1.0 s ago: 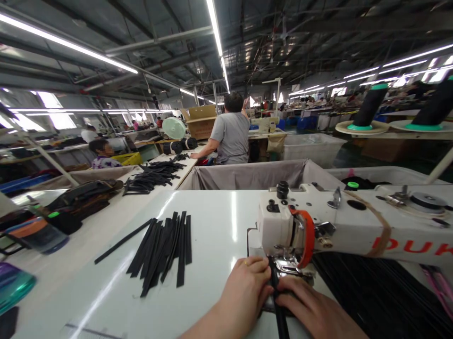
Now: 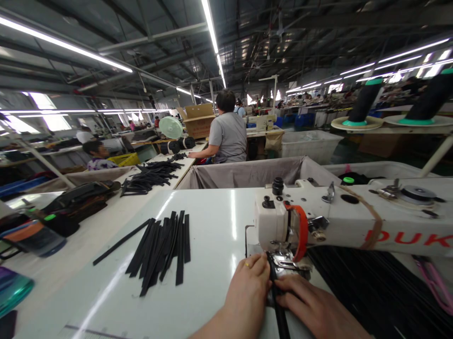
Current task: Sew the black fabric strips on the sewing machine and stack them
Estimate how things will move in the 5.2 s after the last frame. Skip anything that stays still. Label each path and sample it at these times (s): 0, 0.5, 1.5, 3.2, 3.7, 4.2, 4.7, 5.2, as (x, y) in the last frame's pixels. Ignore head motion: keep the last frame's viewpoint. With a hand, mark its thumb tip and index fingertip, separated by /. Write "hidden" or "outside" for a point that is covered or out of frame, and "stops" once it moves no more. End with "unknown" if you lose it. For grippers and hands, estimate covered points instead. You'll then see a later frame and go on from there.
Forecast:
black fabric strip: (278, 301) (279, 303) (272, 269) (272, 264) (235, 229) (193, 246) stops
left hand: (272, 279)/(276, 267) (268, 275)/(277, 271) (270, 277)/(276, 270) (271, 267)/(275, 276) (245, 247)/(248, 251) (284, 285)/(280, 289) (268, 271)/(270, 274) (268, 271)/(275, 272)
right hand: (294, 338)/(276, 303) (290, 333)/(281, 318) (283, 288)/(273, 271) (286, 286)/(275, 278) unknown

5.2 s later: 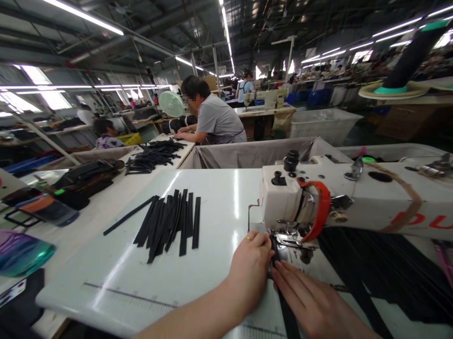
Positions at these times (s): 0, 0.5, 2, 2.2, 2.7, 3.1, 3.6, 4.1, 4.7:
black fabric strip: (285, 301) (287, 303) (273, 244) (273, 240) (273, 238) (270, 241) (272, 293) (282, 293) (280, 278)
left hand: (270, 248)/(277, 249) (270, 253)/(277, 259) (273, 253)/(277, 253) (271, 247)/(277, 247) (270, 245)/(277, 248) (267, 232)/(269, 232) (267, 254)/(268, 258) (273, 249)/(276, 251) (272, 249)/(275, 253)
right hand: (301, 294)/(272, 277) (301, 289)/(273, 272) (296, 267)/(274, 254) (296, 265)/(274, 249) (295, 264)/(273, 248) (297, 267)/(276, 259) (281, 312)/(269, 268) (281, 279)/(273, 253) (285, 322)/(276, 260)

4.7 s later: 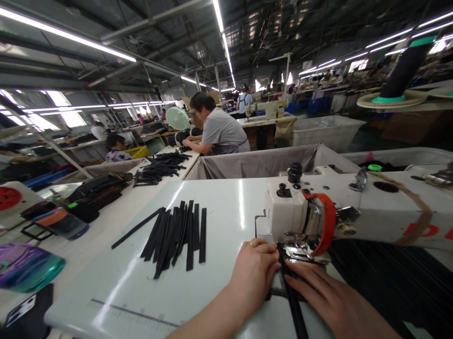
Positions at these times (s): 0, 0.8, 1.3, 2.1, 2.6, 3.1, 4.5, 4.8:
black fabric strip: (292, 296) (293, 301) (294, 302) (283, 263) (282, 252) (282, 252) (212, 225) (213, 230)
left hand: (282, 263)/(285, 267) (280, 261)/(284, 255) (283, 264)/(287, 263) (281, 265)/(286, 261) (281, 263)/(286, 260) (282, 261)/(283, 255) (229, 230)/(226, 240) (273, 254)/(273, 262)
right hand: outside/(286, 275) outside/(288, 274) (299, 338)/(287, 278) (301, 300)/(287, 283) (298, 277)/(283, 259) (299, 278)/(283, 260) (331, 265)/(331, 263) (337, 276)/(338, 272)

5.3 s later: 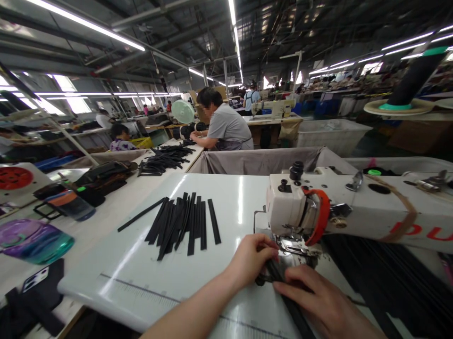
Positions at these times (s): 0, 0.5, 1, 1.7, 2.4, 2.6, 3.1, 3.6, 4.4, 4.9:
black fabric strip: (289, 299) (285, 301) (286, 305) (285, 289) (279, 255) (278, 248) (278, 245) (266, 225) (277, 281) (282, 287)
left hand: (276, 250)/(278, 249) (277, 255)/(282, 264) (274, 259)/(283, 263) (274, 249)/(280, 258) (274, 251)/(281, 258) (277, 252)/(282, 256) (277, 254)/(283, 257) (264, 227)/(266, 226) (274, 259)/(280, 259) (280, 261)/(285, 263)
right hand: (302, 293)/(275, 284) (305, 294)/(276, 272) (304, 293)/(274, 270) (303, 279)/(276, 262) (298, 278)/(280, 268) (296, 272)/(279, 257) (297, 273)/(280, 257) (297, 274)/(279, 263) (288, 302)/(275, 267) (295, 298)/(279, 268)

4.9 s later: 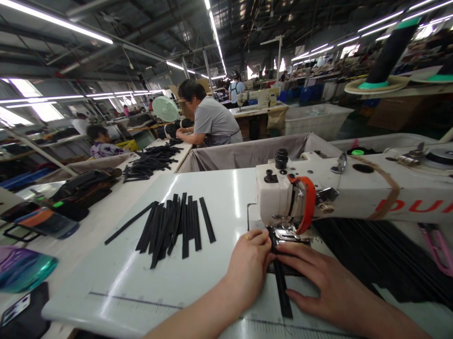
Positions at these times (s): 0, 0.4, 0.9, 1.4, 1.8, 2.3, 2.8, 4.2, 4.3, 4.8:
black fabric strip: (280, 277) (285, 277) (278, 251) (275, 238) (275, 237) (277, 234) hidden (220, 212) stops
black fabric strip: hidden hidden hidden hidden hidden hidden (333, 238) (283, 276) stops
left hand: (276, 251)/(281, 252) (275, 250)/(277, 248) (274, 246)/(276, 246) (272, 246)/(276, 245) (273, 245)/(276, 241) (273, 241)/(274, 246) (266, 229)/(270, 234) (270, 241)/(274, 241) stops
right hand: (292, 286)/(275, 258) (291, 281)/(274, 257) (292, 278)/(281, 270) (286, 263)/(275, 243) (286, 263)/(275, 241) (286, 262)/(275, 242) (331, 240)/(324, 233) (301, 275)/(273, 260) (300, 275)/(272, 259) (298, 272)/(272, 256)

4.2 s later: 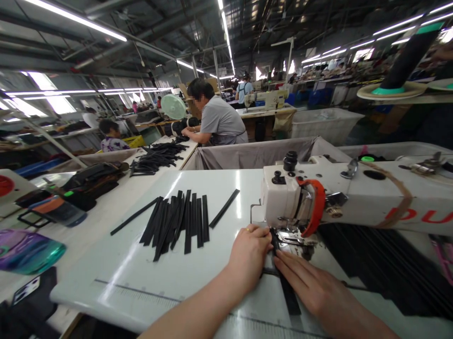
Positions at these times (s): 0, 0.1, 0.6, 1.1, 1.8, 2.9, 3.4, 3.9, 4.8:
black fabric strip: (285, 279) (283, 278) (283, 276) (280, 266) (275, 237) (275, 237) (276, 236) (243, 211) (280, 292)
left hand: (272, 243)/(276, 243) (271, 243)/(277, 242) (271, 243)/(276, 245) (272, 241)/(276, 246) (275, 243)/(277, 245) (275, 242)/(277, 242) (273, 239)/(276, 245) (256, 217)/(258, 217) (277, 250)/(282, 259)
right hand: (303, 279)/(275, 262) (302, 278)/(274, 260) (300, 276)/(273, 258) (299, 269)/(274, 258) (294, 258)/(276, 246) (294, 257)/(276, 243) (294, 256)/(276, 242) (295, 258)/(276, 244) (289, 273)/(277, 259)

